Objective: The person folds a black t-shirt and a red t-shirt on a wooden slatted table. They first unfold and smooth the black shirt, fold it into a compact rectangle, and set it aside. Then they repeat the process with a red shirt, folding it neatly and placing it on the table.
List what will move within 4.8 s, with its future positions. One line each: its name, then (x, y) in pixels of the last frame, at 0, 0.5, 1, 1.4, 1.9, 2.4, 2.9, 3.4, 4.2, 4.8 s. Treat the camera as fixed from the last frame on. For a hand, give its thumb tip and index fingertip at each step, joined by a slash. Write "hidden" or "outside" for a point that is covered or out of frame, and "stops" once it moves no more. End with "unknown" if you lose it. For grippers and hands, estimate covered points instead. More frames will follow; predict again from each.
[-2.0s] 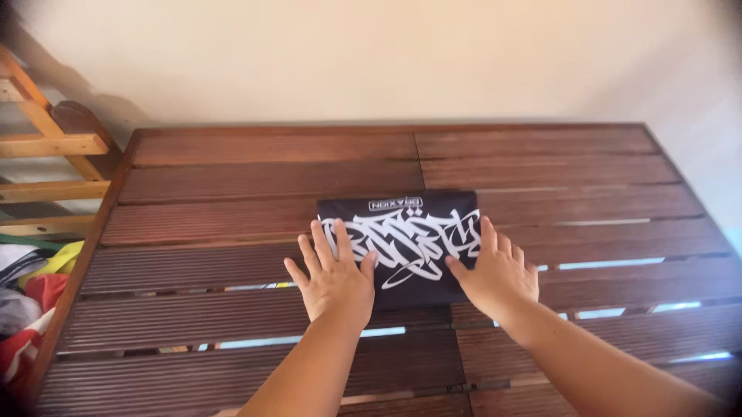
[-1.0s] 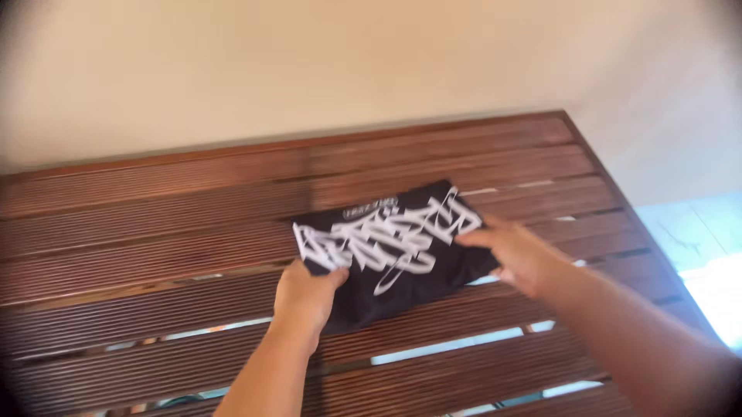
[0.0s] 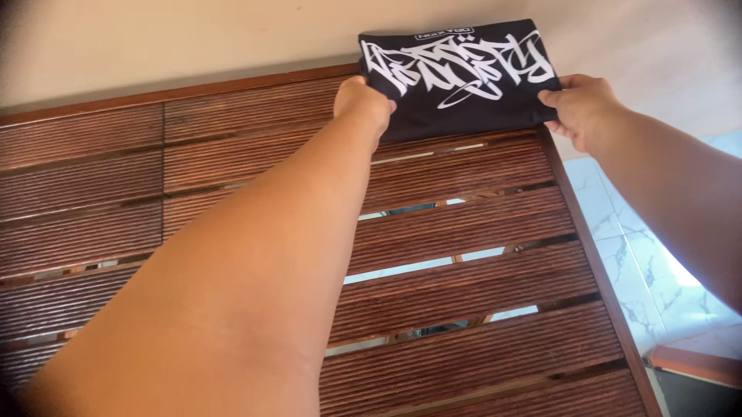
black t-shirt with white graffiti print: (457, 80) (470, 81) (380, 123) stops
left hand: (390, 104)/(378, 84) (389, 116)/(367, 90) (213, 148)/(198, 121) outside outside outside outside outside unknown
right hand: (544, 94)/(547, 86) (542, 115)/(578, 91) (381, 124)/(421, 65) (172, 201)/(216, 135) outside/(37, 190) outside outside outside unknown

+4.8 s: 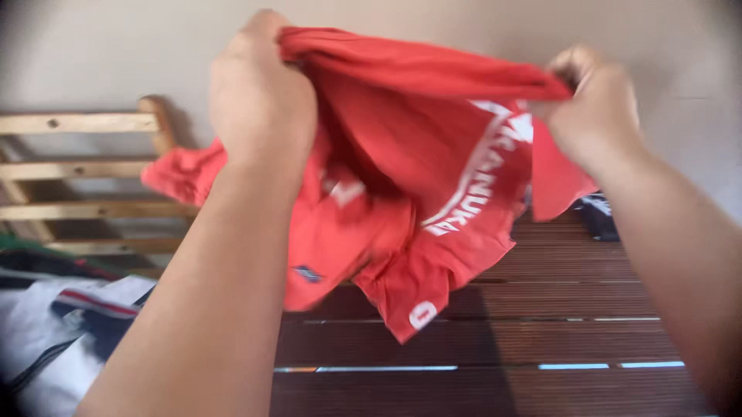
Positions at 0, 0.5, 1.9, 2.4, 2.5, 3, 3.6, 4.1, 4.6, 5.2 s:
red t-shirt with white print: (388, 174) (504, 206) (420, 161) (366, 195) (347, 197) (377, 222) (447, 307) (457, 334) (453, 338) (445, 330)
left hand: (277, 75)/(288, 44) (496, 117)/(493, 101) (337, 3)/outside (282, 141)/(277, 127) (238, 122)/(209, 99) (333, 203)/(330, 184) (449, 299)/(432, 286) (387, 335)/(385, 340) (393, 269)/(402, 251) (403, 253)/(376, 244)
right hand: (521, 106)/(537, 90) (513, 127)/(511, 84) (488, 176)/(500, 130) (525, 42)/(512, 15) (510, 40)/(498, 6) (492, 140)/(492, 142) (520, 261)/(525, 238) (504, 306)/(496, 304) (452, 235)/(450, 239) (470, 279)/(463, 257)

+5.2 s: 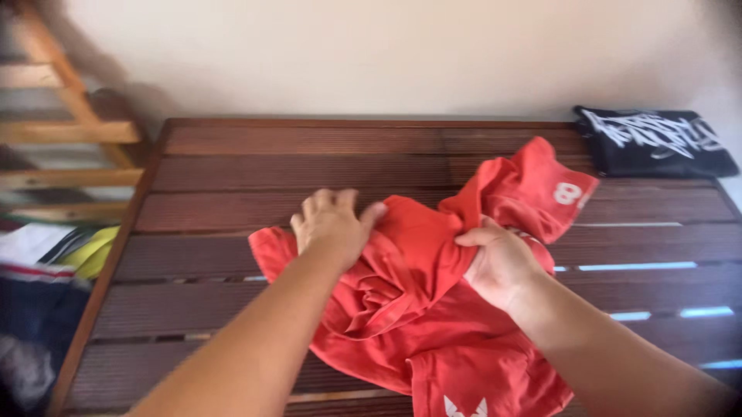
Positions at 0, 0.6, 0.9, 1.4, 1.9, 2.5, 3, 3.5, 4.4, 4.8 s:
red t-shirt with white print: (429, 290) (435, 267) (412, 230) (405, 240) (408, 216) (393, 209) (395, 209) (421, 219) (407, 230) (406, 250)
left hand: (382, 205)/(351, 193) (352, 142)/(339, 105) (243, 86)/(230, 60) (277, 233)/(233, 219) (170, 268)/(154, 271) (488, 339)/(477, 303) (509, 296)/(498, 289) (288, 264)/(284, 277) (233, 304)/(202, 300) (216, 344)/(187, 332)
right hand: (461, 234)/(453, 208) (476, 214)/(487, 195) (533, 148)/(556, 103) (521, 226)/(536, 207) (579, 236)/(606, 231) (563, 253)/(551, 256) (586, 260)/(543, 270) (633, 288)/(619, 306) (644, 305)/(650, 315) (675, 294)/(680, 299)

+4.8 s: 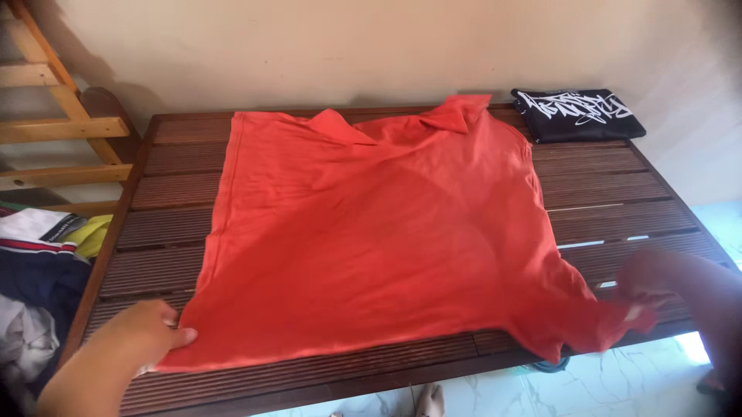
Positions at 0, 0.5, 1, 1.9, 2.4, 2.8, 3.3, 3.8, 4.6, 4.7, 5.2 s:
red t-shirt with white print: (377, 237) (383, 255) (360, 245) (388, 242) (415, 256) (411, 239) (381, 214) stops
left hand: (199, 323)/(171, 316) (232, 290)/(195, 294) (318, 231)/(291, 208) (304, 173)/(287, 155) unknown
right hand: (606, 257)/(614, 263) (554, 245)/(569, 240) (493, 222)/(509, 228) (528, 139)/(538, 138) (494, 108)/(497, 108) (491, 89)/(491, 85) (519, 209)/(512, 179) (542, 276)/(529, 232) (561, 304)/(534, 291) (556, 283)/(532, 267) (566, 278)/(553, 259)

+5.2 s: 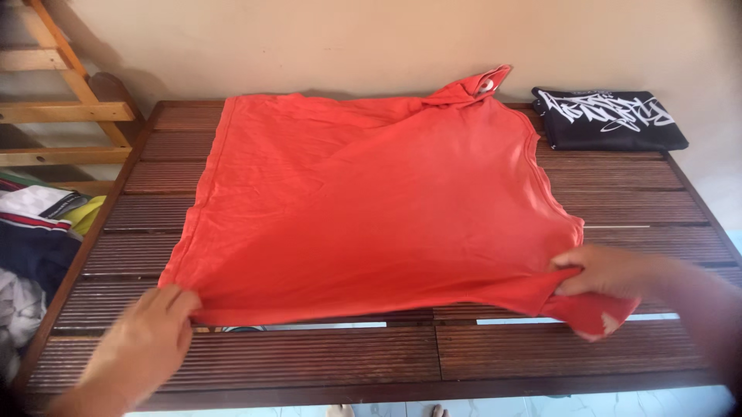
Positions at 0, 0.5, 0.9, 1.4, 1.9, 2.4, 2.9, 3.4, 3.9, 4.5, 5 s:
red t-shirt with white print: (373, 211) (375, 155) (379, 162) (377, 160) (374, 179) (378, 198) (388, 204) (379, 197) (388, 209) (390, 207) (377, 201)
left hand: (186, 322)/(194, 301) (206, 143)/(210, 158) (211, 175)/(189, 142) (208, 206)/(182, 165) (209, 231)/(167, 203) (201, 248)/(196, 207) (243, 216)/(230, 194) (475, 183)/(462, 160) (495, 183)/(497, 207) (460, 241)/(431, 197) (446, 183)/(416, 165)
right hand: (559, 290)/(550, 268) (595, 92)/(589, 97) (590, 187)/(594, 190) (575, 212)/(587, 216) (580, 228)/(600, 230) (588, 268)/(607, 261) (589, 223)/(593, 218) (542, 164)/(548, 152) (545, 210)/(542, 202) (590, 262)/(592, 249) (539, 230)/(544, 221)

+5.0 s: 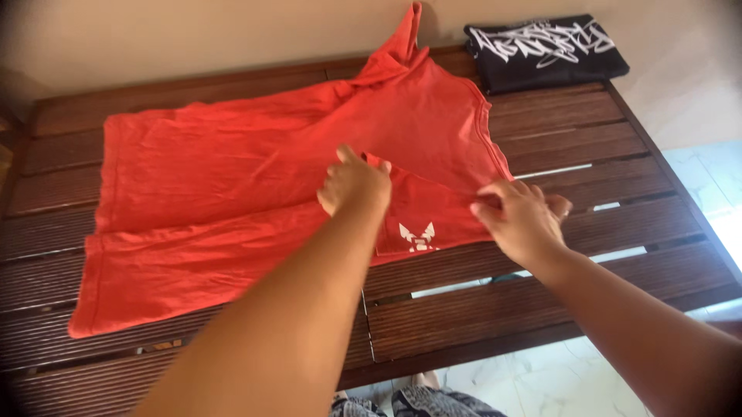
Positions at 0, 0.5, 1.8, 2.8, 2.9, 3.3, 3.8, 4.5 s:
red t-shirt with white print: (301, 197) (310, 203) (294, 216) (334, 215) (327, 216) (316, 227) (302, 235) (306, 242)
left hand: (379, 168)/(345, 151) (277, 242)/(243, 220) (223, 254)/(202, 216) (187, 136)/(189, 113) (177, 133)/(179, 116) (169, 183)/(157, 171) (145, 223)/(138, 205) (158, 231)/(112, 203)
right hand: (479, 209)/(485, 198) (491, 225)/(520, 197) (440, 229)/(450, 198) (434, 79)/(438, 80) (444, 79)/(447, 80) (472, 125)/(479, 128) (451, 236)/(473, 238) (498, 158)/(515, 168)

